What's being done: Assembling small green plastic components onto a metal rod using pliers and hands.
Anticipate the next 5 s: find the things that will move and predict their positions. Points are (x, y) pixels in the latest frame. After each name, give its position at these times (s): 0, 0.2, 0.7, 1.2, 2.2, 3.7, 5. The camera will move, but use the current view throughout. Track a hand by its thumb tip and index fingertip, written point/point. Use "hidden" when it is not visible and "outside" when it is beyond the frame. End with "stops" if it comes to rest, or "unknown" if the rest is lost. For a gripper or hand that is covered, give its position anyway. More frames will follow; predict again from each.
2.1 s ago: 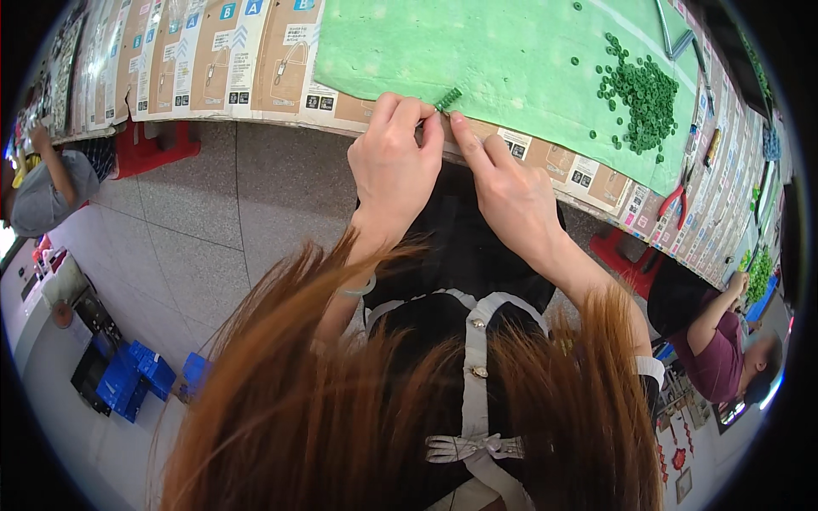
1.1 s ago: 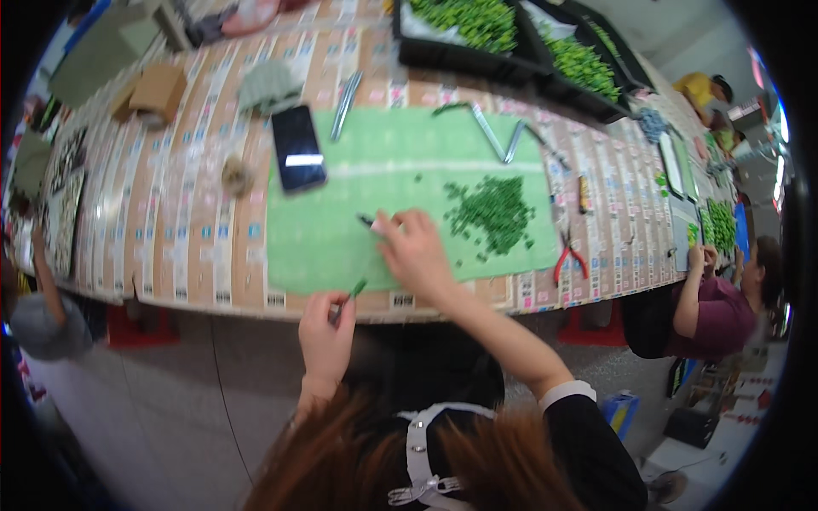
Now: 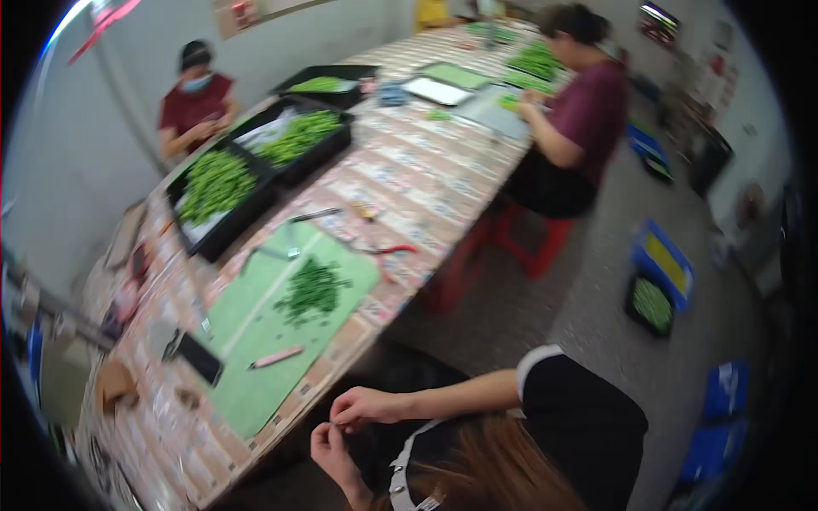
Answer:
red-handled pliers: (381, 254) (381, 254) (381, 254) (381, 254) (381, 254) (393, 247) (340, 355)
thin metal rod: hidden hidden (321, 434) (321, 401) (294, 375) (322, 394) (309, 373)
ribbed green plastic ring stack: hidden hidden hidden hidden (320, 365) (410, 264) (368, 347)
left hand: (337, 422)/(339, 425) (327, 426)/(330, 427) (268, 431)/(270, 419) (272, 399)/(273, 390) (294, 379)/(297, 368) (307, 377)/(312, 374) (309, 374)/(309, 369)
right hand: (336, 419)/(336, 421) (346, 423)/(345, 425) (334, 431)/(338, 433) (333, 382)/(332, 384) (321, 373)/(315, 364) (400, 264)/(402, 256) (353, 357)/(344, 345)

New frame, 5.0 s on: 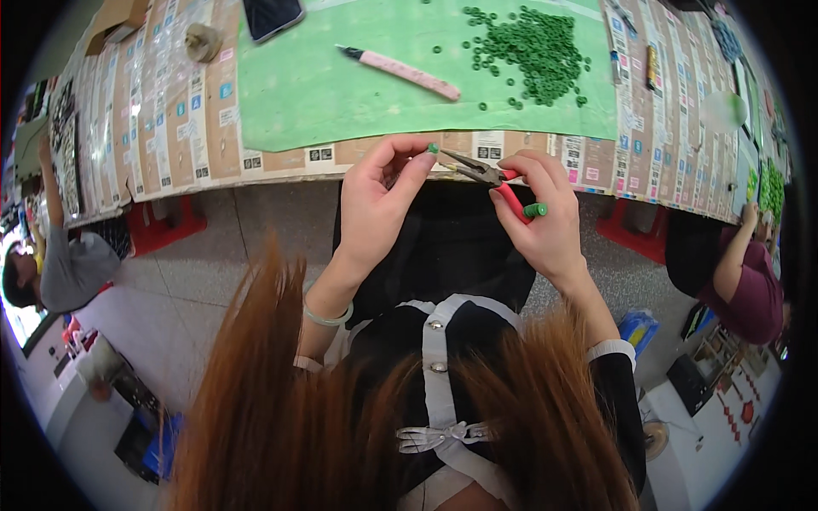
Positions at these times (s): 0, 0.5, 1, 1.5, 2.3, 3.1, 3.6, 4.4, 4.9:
red-handled pliers: (498, 181) (484, 194) (469, 201) (463, 204) (463, 203) (469, 197) (480, 176) (480, 124) (491, 168)
thin metal rod: (426, 156) (394, 149) (399, 163) (401, 161) (402, 167) (344, 142) (326, 136) (436, 171) (405, 152)
ribbed green plastic ring stack: (536, 210) (518, 208) (507, 203) (501, 205) (496, 205) (507, 206) (512, 191) (517, 147) (525, 198)
small green plastic ring: (433, 148) (399, 146) (407, 154) (406, 152) (415, 146) (397, 162) (372, 144) (443, 165) (410, 146)
left hand: (427, 159)/(430, 147) (387, 154)/(398, 142) (389, 162)/(413, 151) (395, 162)/(403, 148) (390, 154)/(410, 145) (293, 124)/(305, 110) (270, 127)/(278, 122) (445, 187)/(455, 178) (406, 161)/(405, 141)
right hand: (500, 190)/(509, 168) (471, 202)/(474, 184) (460, 223)/(452, 225) (455, 221)/(448, 231) (463, 212)/(450, 240) (457, 217)/(464, 203) (459, 204)/(460, 192) (450, 162)/(449, 145) (491, 183)/(494, 160)

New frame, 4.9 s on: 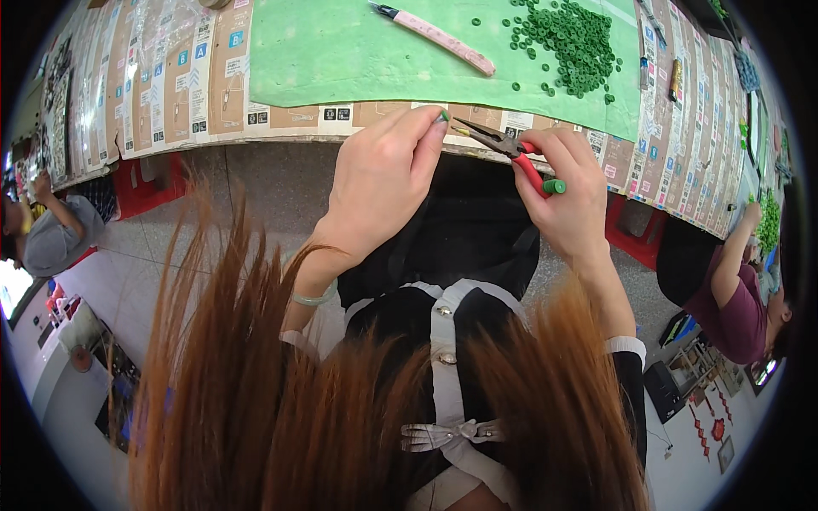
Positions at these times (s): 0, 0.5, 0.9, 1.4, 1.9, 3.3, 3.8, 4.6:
red-handled pliers: (515, 151) (513, 160) (511, 169) (526, 167) (520, 172) (552, 129) (542, 107) (536, 88)
thin metal rod: (437, 121) (449, 123) (458, 125) hidden hidden (492, 28) (522, 138) (477, 122)
ribbed green plastic ring stack: (553, 187) (553, 191) (551, 181) (561, 193) (559, 189) (576, 151) (566, 137) (495, 114)
small green plastic ring: (444, 115) (448, 124) (467, 121) (472, 124) (472, 124) hidden hidden hidden
left hand: (439, 130)/(438, 109) (434, 138)/(436, 126) (458, 136)/(462, 121) (461, 130)/(463, 118) (463, 135)/(471, 118) (517, 42)/(511, 28) (534, 149)/(537, 134) (502, 137)/(508, 125)
right hand: (520, 166)/(528, 143) (513, 170)/(525, 158) (497, 190)/(499, 191) (518, 182)/(529, 170) (509, 187)/(512, 186) (543, 155)/(542, 130) (525, 148)/(543, 87) (509, 128)/(548, 71)

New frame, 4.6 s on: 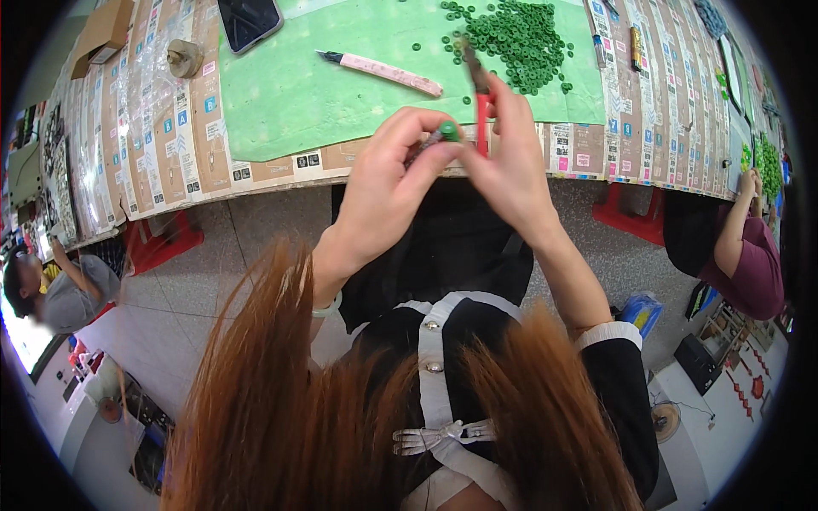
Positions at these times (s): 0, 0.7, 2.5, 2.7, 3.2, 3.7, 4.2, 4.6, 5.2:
pink craft knife: (382, 72) (382, 72) (382, 72) (382, 72) (382, 72) (382, 72) (382, 72) (382, 72) (390, 153)
red-handled pliers: (483, 97) (539, 107) (519, 118) (518, 119) (525, 126) (509, 120) (616, 114) (618, 127) (618, 127)
thin metal rod: (424, 146) (434, 153) hidden hidden hidden (434, 184) (368, 156) (339, 155) (340, 149)
ribbed green plastic ring stack: (449, 132) (468, 142) (459, 162) (455, 166) (458, 172) (453, 176) (377, 142) (351, 137) (347, 137)
left hand: (451, 154)/(454, 141) (434, 165)/(434, 143) (437, 177)/(433, 162) (441, 182)/(437, 166) (442, 184)/(438, 172) (442, 191)/(443, 174) (369, 160)/(371, 139) (338, 162)/(336, 145) (339, 159)/(336, 154)
right hand: (465, 142)/(492, 77) (483, 140)/(497, 113) (457, 167)/(472, 133) (456, 169)/(473, 132) (457, 178)/(472, 142) (461, 179)/(464, 141) (587, 112)/(612, 101) (498, 101)/(519, 68) (419, 173)/(410, 137)

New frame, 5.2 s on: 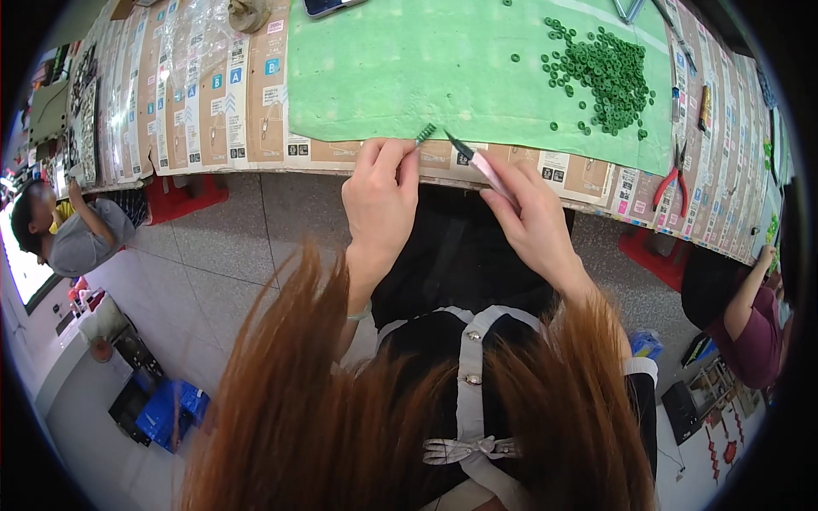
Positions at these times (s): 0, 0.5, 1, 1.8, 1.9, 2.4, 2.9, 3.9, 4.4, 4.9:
pink craft knife: (483, 167) (463, 163) (449, 175) (460, 176) (455, 176) (459, 163) (476, 176) (498, 152) (488, 133) (488, 103)
ribbed green plastic ring stack: (426, 133) (427, 133) (426, 138) (419, 140) (421, 142) (423, 126) (392, 115) (401, 117) (405, 115) (409, 115)
left hand: (412, 154)/(411, 148) (413, 150)/(412, 146) (415, 157)/(411, 152) (410, 154)/(406, 152) (409, 153)/(404, 153) (414, 141)/(408, 135) (385, 131)/(381, 119) (393, 136)/(395, 127) (398, 128)/(404, 120) (400, 128)/(403, 120)
right hand: (496, 188)/(493, 149) (477, 191)/(459, 149) (466, 216)/(446, 169) (467, 195)/(443, 149) (460, 195)/(440, 150) (466, 199)/(446, 147) (467, 202)/(477, 160) (482, 166)/(475, 149) (485, 145)/(484, 130) unknown

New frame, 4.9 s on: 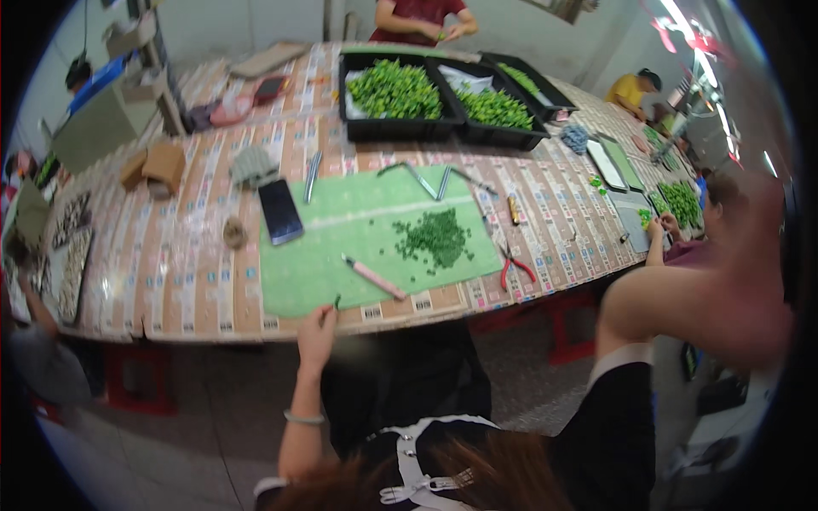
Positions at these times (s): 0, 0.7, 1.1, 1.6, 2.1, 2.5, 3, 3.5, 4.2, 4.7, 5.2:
pink craft knife: (376, 278) (376, 278) (376, 278) (376, 278) (379, 273) (364, 312) (358, 319) (369, 318) (361, 317) (369, 318) (367, 311)
right hand: (596, 204)/(660, 112) (496, 371)/(532, 326) (489, 334)/(508, 301) (491, 251)/(497, 226) (379, 285)/(377, 270) (379, 323)/(358, 302) (379, 338)/(355, 314) (387, 332)/(366, 311) (381, 336)/(359, 310) (385, 337)/(365, 313) (376, 324)/(360, 304)

